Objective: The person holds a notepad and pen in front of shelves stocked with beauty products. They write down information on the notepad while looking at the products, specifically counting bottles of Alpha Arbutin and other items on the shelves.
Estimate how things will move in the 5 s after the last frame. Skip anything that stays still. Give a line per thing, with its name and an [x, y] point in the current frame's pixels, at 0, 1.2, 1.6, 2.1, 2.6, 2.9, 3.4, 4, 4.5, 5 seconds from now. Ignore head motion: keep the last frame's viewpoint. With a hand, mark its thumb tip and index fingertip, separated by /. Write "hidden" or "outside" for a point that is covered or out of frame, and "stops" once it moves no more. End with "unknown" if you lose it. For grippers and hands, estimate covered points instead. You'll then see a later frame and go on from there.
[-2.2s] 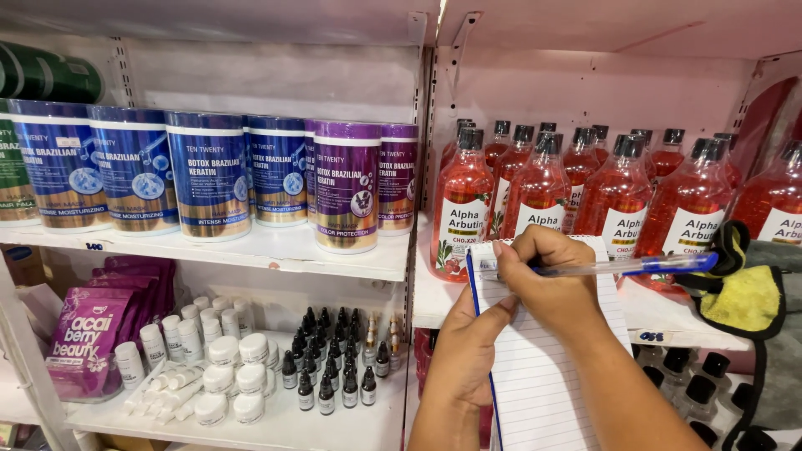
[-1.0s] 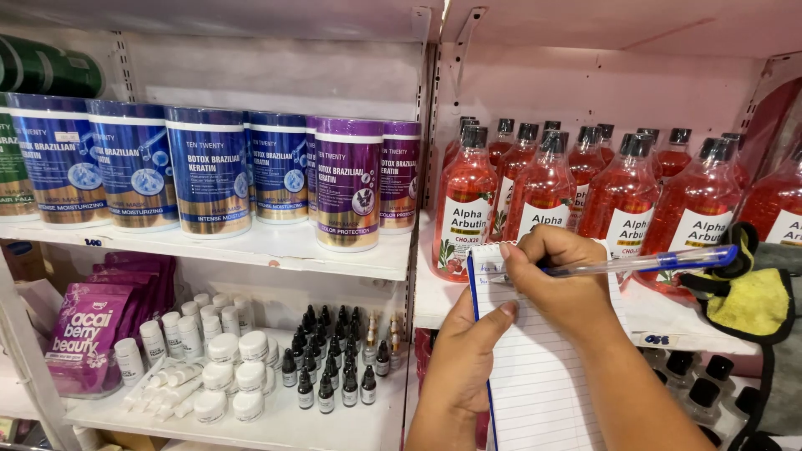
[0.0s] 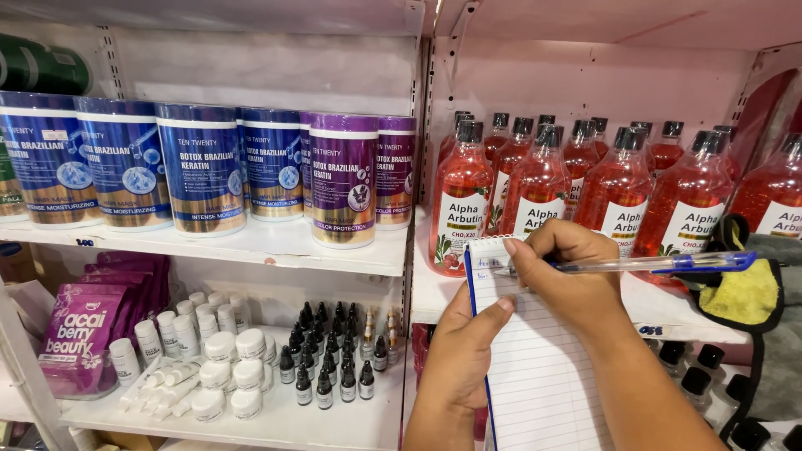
clear ballpoint pen with blue cap: [633, 264] [631, 261] [639, 261] [639, 260] [644, 260] [651, 256] [655, 259] [660, 266] [641, 263] [653, 268]
right hand: [513, 247]/[529, 266] [517, 245]/[534, 263] [522, 244]/[541, 264] [524, 245]/[545, 266] [527, 243]/[552, 266] [530, 241]/[551, 262] [536, 243]/[558, 265] [537, 243]/[561, 266] [526, 245]/[547, 267] [531, 246]/[550, 266]

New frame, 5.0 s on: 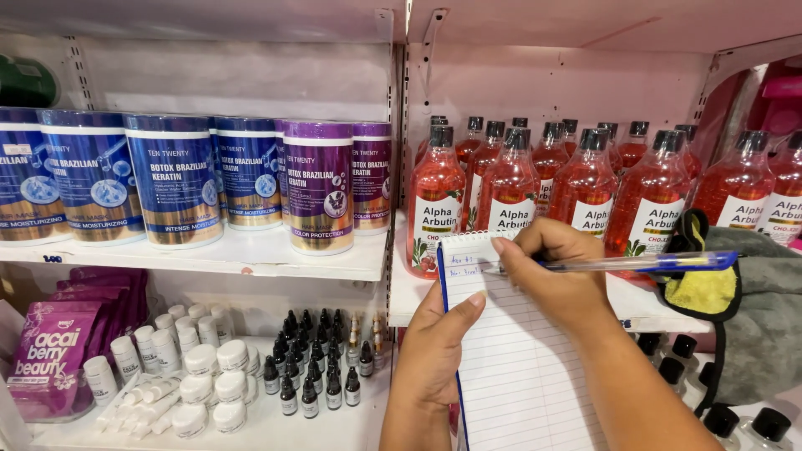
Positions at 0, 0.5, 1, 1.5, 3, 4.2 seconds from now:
clear ballpoint pen with blue cap: [614, 264] [623, 266] [620, 297] [643, 271] [641, 265] [665, 275]
left hand: [480, 296]/[480, 267] [483, 299]/[484, 272] [500, 320]/[504, 289] [503, 319]/[506, 279] [500, 316]/[503, 282] [481, 310]/[484, 277]
right hand: [499, 247]/[519, 266] [508, 248]/[528, 269] [517, 252]/[521, 242] [522, 247]/[545, 272] [522, 246]/[549, 269] [563, 223]/[560, 227]

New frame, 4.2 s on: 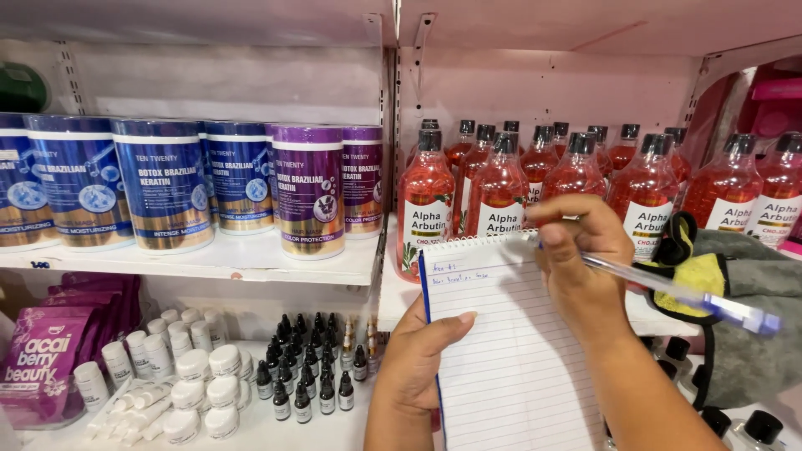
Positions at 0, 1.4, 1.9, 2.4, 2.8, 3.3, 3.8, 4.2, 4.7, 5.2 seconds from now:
white lined spiral notepad: [506, 353] [463, 328] [484, 329] [484, 325] [506, 327] [479, 332] [484, 330] [502, 335] [512, 339] [513, 346]
clear ballpoint pen with blue cap: [649, 281] [605, 238] [619, 253] [627, 265] [664, 254] [632, 321] [607, 282] [653, 228] [675, 247] [669, 265]
left hand: [468, 316]/[472, 282] [379, 242]/[382, 236] [411, 247]/[422, 243] [410, 240]/[404, 213] [448, 287]/[464, 254] [434, 284]/[445, 261] [442, 285]/[449, 265] [457, 291]/[462, 265] [465, 296]/[472, 272] [468, 300]/[476, 278]
right hand: [548, 228]/[546, 233] [489, 227]/[504, 196] [521, 221]/[560, 187] [527, 235]/[562, 187] [561, 236]/[592, 185] [557, 228]/[564, 208] [529, 222]/[531, 214] [580, 185]/[571, 217] [594, 199]/[602, 232] [554, 237]/[581, 267]

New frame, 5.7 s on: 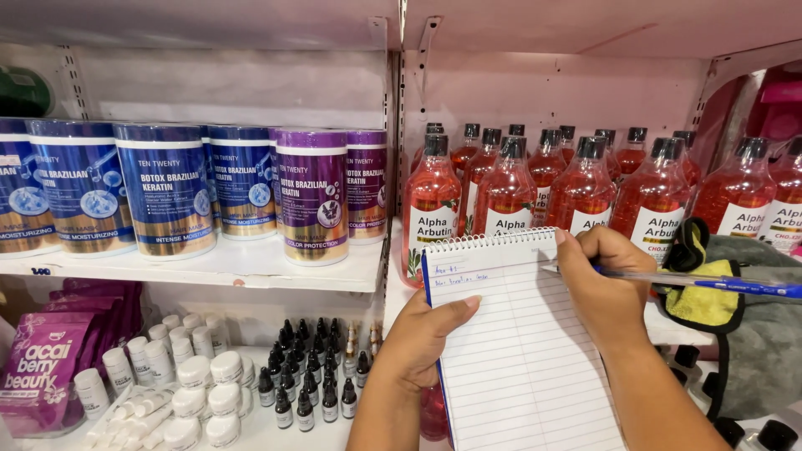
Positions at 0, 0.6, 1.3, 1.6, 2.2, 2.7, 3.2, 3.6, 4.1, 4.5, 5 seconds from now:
white lined spiral notepad: [520, 347] [525, 343] [525, 341] [524, 343] [523, 338] [525, 337] [528, 338] stops
clear ballpoint pen with blue cap: [679, 278] [677, 276] [678, 271] [675, 272] [669, 273] [686, 268] [690, 269] [701, 272] [708, 268] [701, 263] [700, 267]
right hand: [560, 237]/[576, 270] [555, 237]/[569, 265] [556, 235]/[573, 264] [555, 238]/[573, 266] [555, 237]/[570, 265] [570, 230]/[591, 263] [564, 235]/[589, 268] [575, 231]/[594, 263] [576, 233]/[598, 265] [577, 228]/[598, 261] [579, 232]/[605, 266]

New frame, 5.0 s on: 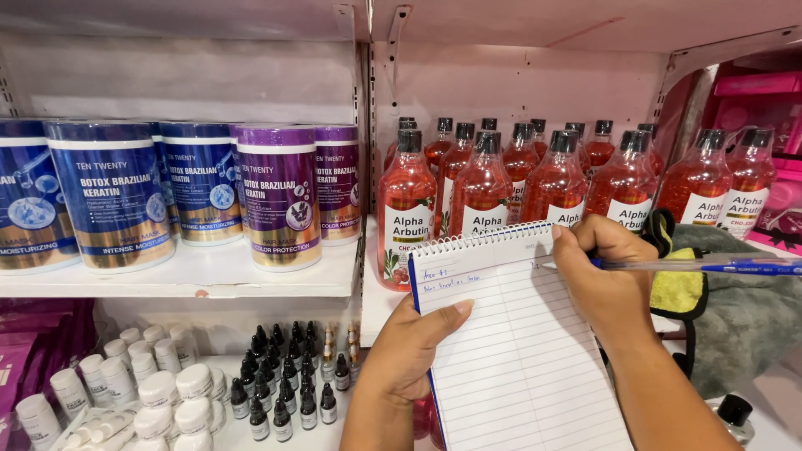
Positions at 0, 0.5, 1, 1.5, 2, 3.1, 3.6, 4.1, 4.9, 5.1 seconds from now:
white lined spiral notepad: [515, 342] [514, 341] [518, 340] [519, 339] [519, 338] [444, 279] [453, 280] [440, 267] [432, 275] [430, 273]
clear ballpoint pen with blue cap: [674, 264] [675, 269] [680, 266] [685, 266] [683, 271] [595, 254] [591, 285] [475, 219] [227, 116] [238, 181]
left hand: [468, 305]/[475, 278] [467, 304]/[477, 278] [468, 304]/[476, 280] [469, 303]/[479, 278] [470, 304]/[479, 278] [367, 241]/[392, 216] [378, 262]/[402, 223] [396, 255]/[393, 231] [389, 262]/[389, 241] [379, 242]/[395, 227]
right hand: [557, 232]/[583, 266] [556, 234]/[580, 267] [557, 232]/[580, 263] [563, 229]/[586, 263] [563, 232]/[585, 266] [516, 200]/[510, 192] [507, 228]/[537, 202] [476, 168]/[466, 132] [280, 175]/[312, 170] [281, 234]/[312, 227]

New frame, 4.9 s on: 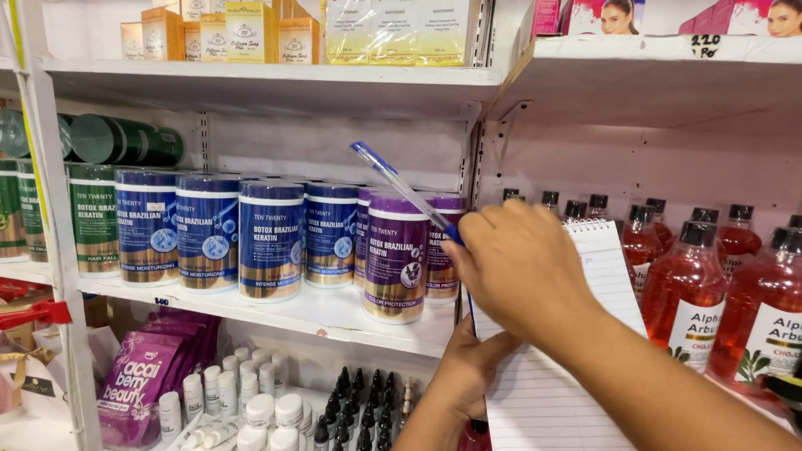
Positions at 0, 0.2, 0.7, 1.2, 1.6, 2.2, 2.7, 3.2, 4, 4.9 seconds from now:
white lined spiral notepad: [560, 351] [561, 350] [570, 356] [574, 369] [578, 369] [658, 367] [662, 404] [656, 408] stops
clear ballpoint pen with blue cap: [414, 198] [407, 247] [426, 289] [534, 322] [797, 309] outside [777, 404] [738, 362] [726, 361] [728, 363]
left hand: [517, 331]/[513, 309] [512, 311]/[522, 297] [532, 371]/[534, 341] [534, 341]/[536, 326] [540, 338]/[543, 318] [593, 330]/[586, 306] [603, 337]/[608, 311] [598, 355]/[603, 328] [612, 371]/[604, 326] [607, 375]/[606, 331]
right hand: [447, 247]/[474, 245] [438, 296]/[461, 292] [460, 342]/[478, 350] [543, 346]/[551, 379] [666, 280]/[650, 275] [729, 295]/[782, 268] [710, 327]/[675, 283] [598, 321]/[627, 347] [592, 323]/[610, 345] [597, 319]/[618, 343]

